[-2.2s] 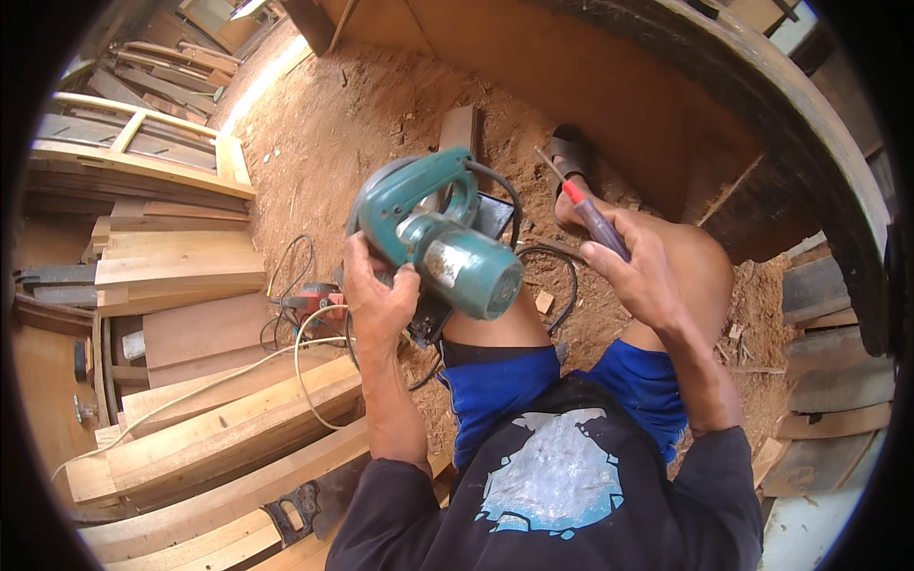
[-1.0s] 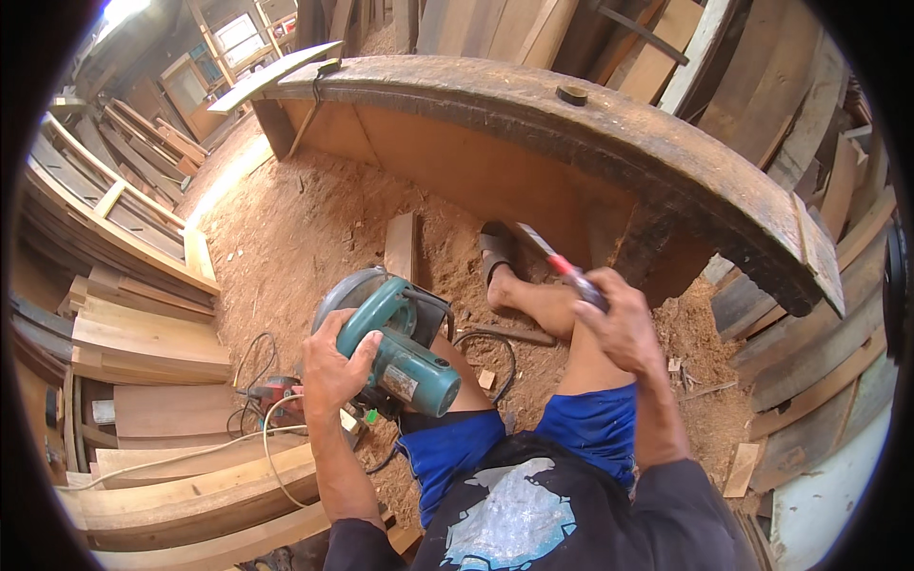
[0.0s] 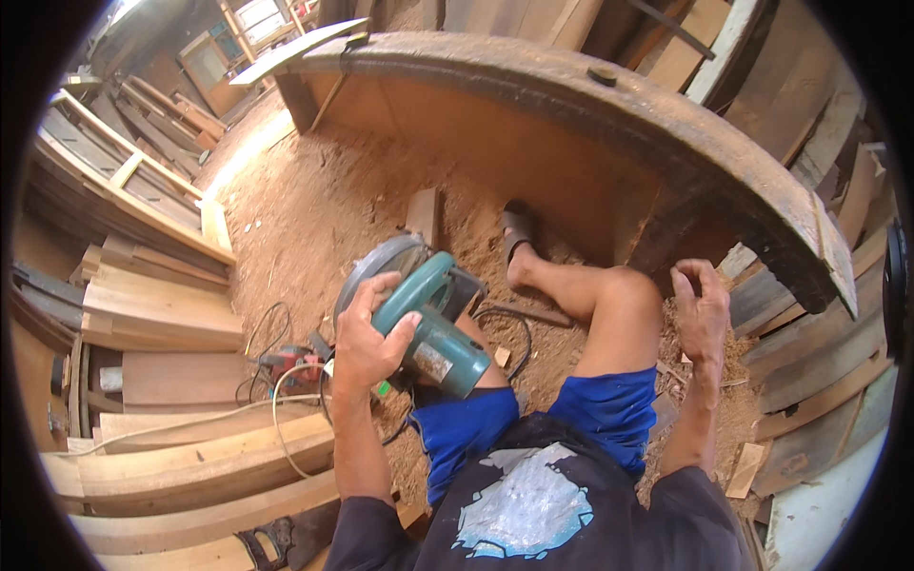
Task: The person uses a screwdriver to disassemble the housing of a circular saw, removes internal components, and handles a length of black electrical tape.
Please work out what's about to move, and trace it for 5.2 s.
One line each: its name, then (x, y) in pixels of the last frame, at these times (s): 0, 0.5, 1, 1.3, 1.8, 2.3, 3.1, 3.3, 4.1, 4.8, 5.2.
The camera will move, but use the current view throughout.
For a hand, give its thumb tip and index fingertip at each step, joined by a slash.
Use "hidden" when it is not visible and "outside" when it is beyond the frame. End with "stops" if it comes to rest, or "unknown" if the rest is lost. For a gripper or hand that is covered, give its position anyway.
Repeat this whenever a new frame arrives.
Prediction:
teal circular saw: (417, 314) (422, 315) (390, 350) (404, 365) (402, 361) (412, 254) (522, 244) (524, 248) (513, 273) (513, 275) (523, 286)
roll of black electrical tape: (601, 76) (605, 73) (480, 146) hidden hidden hidden hidden hidden hidden hidden hidden
left hand: (414, 315)/(396, 277) (423, 330)/(398, 288) (398, 361)/(384, 325) (402, 378)/(391, 337) (387, 359)/(369, 324) (383, 208)/(361, 174) (533, 340)/(524, 333) (518, 334)/(508, 322) (509, 329)/(496, 319) (396, 299)/(384, 297) (393, 312)/(388, 317)
right hand: (682, 272)/(682, 269) (599, 58)/(597, 32) (484, 133)/(474, 159) (360, 304)/(415, 277) (368, 338)/(401, 340) (396, 177)/(407, 196) (498, 217)/(514, 218) (503, 233)/(516, 228) (487, 291)/(491, 269) (509, 303)/(507, 281) (524, 304)/(521, 288)

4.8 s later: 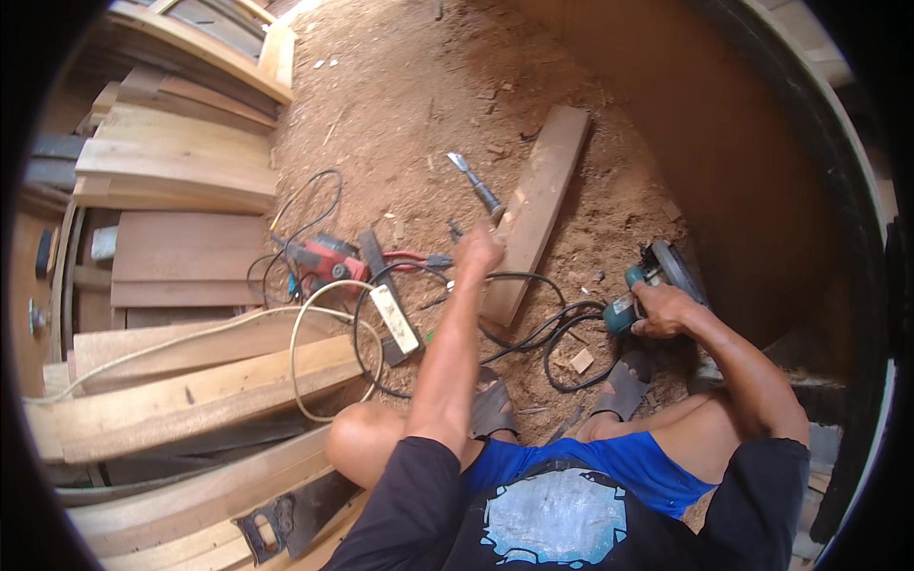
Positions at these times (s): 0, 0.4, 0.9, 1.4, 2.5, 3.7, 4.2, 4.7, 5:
teal circular saw: (650, 290) (651, 308) (650, 312) (637, 314) stops
roll of black electrical tape: hidden hidden hidden (719, 263) (693, 290) (595, 315) (562, 289) (493, 230) (530, 221)
left hand: (501, 236)/(484, 222) (483, 238)/(473, 237) (463, 253)/(455, 226) (474, 243)/(470, 243) (542, 395)/(574, 298) (587, 324)/(585, 299) (556, 295)/(550, 274) (489, 241)/(464, 210) (533, 224)/(507, 218)
right hand: (637, 330)/(643, 297) (649, 341)/(652, 313) (668, 306)/(672, 278) (698, 278)/(708, 266) (673, 327)/(684, 291) (616, 345)/(593, 283) (630, 285)/(616, 236) (635, 257)/(627, 223) (617, 257)/(608, 223)

